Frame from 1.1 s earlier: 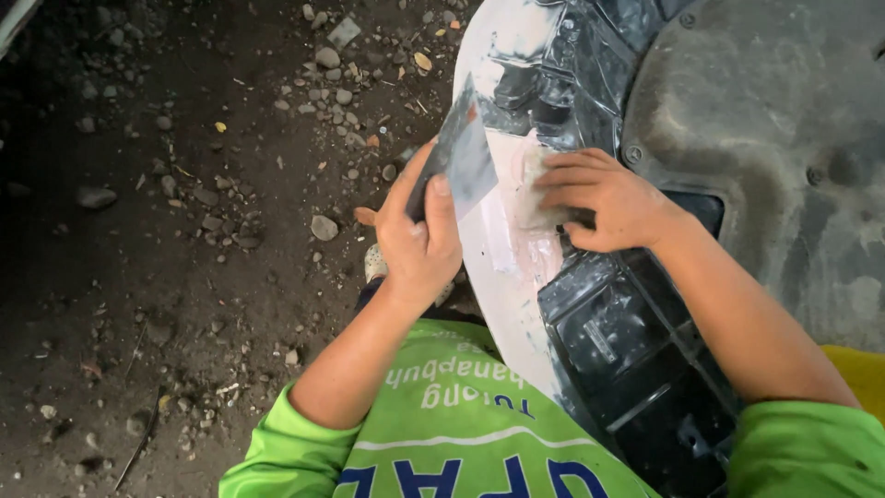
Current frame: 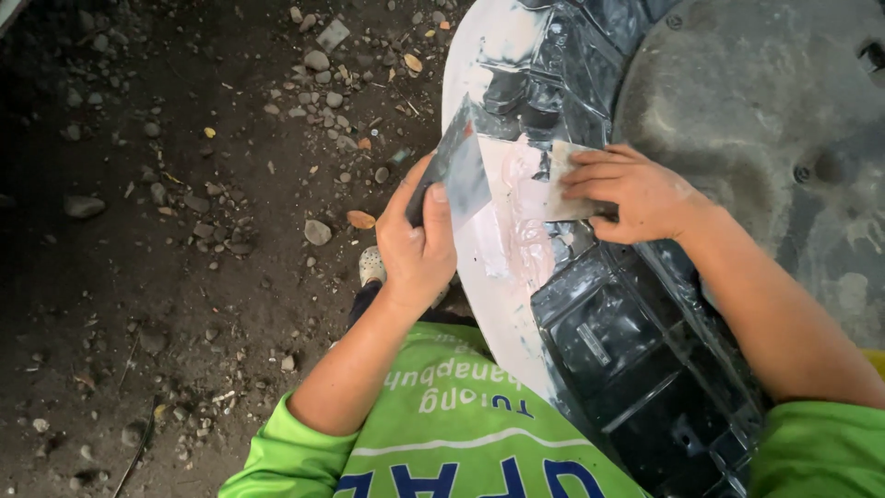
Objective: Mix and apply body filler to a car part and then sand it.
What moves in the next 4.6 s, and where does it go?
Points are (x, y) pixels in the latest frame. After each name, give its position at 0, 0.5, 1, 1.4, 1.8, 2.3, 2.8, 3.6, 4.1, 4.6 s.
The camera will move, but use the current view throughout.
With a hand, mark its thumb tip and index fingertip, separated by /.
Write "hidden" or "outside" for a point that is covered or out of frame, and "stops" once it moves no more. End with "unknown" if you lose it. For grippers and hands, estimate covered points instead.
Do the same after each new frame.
large metal putty scraper with red spot: (455, 169) (527, 162) (587, 166) (605, 132) (593, 143) (572, 180) (513, 225) (506, 216) (504, 209) (495, 209)
small metal filler spreader: (574, 183) (604, 216) (655, 170) (564, 228) (571, 261) (497, 345) (409, 283) (417, 269) (421, 307) (417, 339)
left hand: (437, 188)/(436, 157) (499, 149)/(509, 137) (532, 170)/(551, 142) (556, 146)/(591, 119) (605, 91)/(623, 109) (592, 149)/(598, 165) (533, 199)/(534, 213) (529, 196)/(528, 210) (527, 188)/(529, 204) (521, 190)/(521, 204)
right hand: (597, 221)/(568, 197) (620, 264)/(606, 220) (607, 233)/(638, 180) (517, 277)/(539, 238) (516, 287)/(561, 261) (451, 321)/(493, 340) (365, 279)/(404, 277) (365, 284)/(403, 270) (370, 313)/(412, 300) (371, 338)/(417, 321)

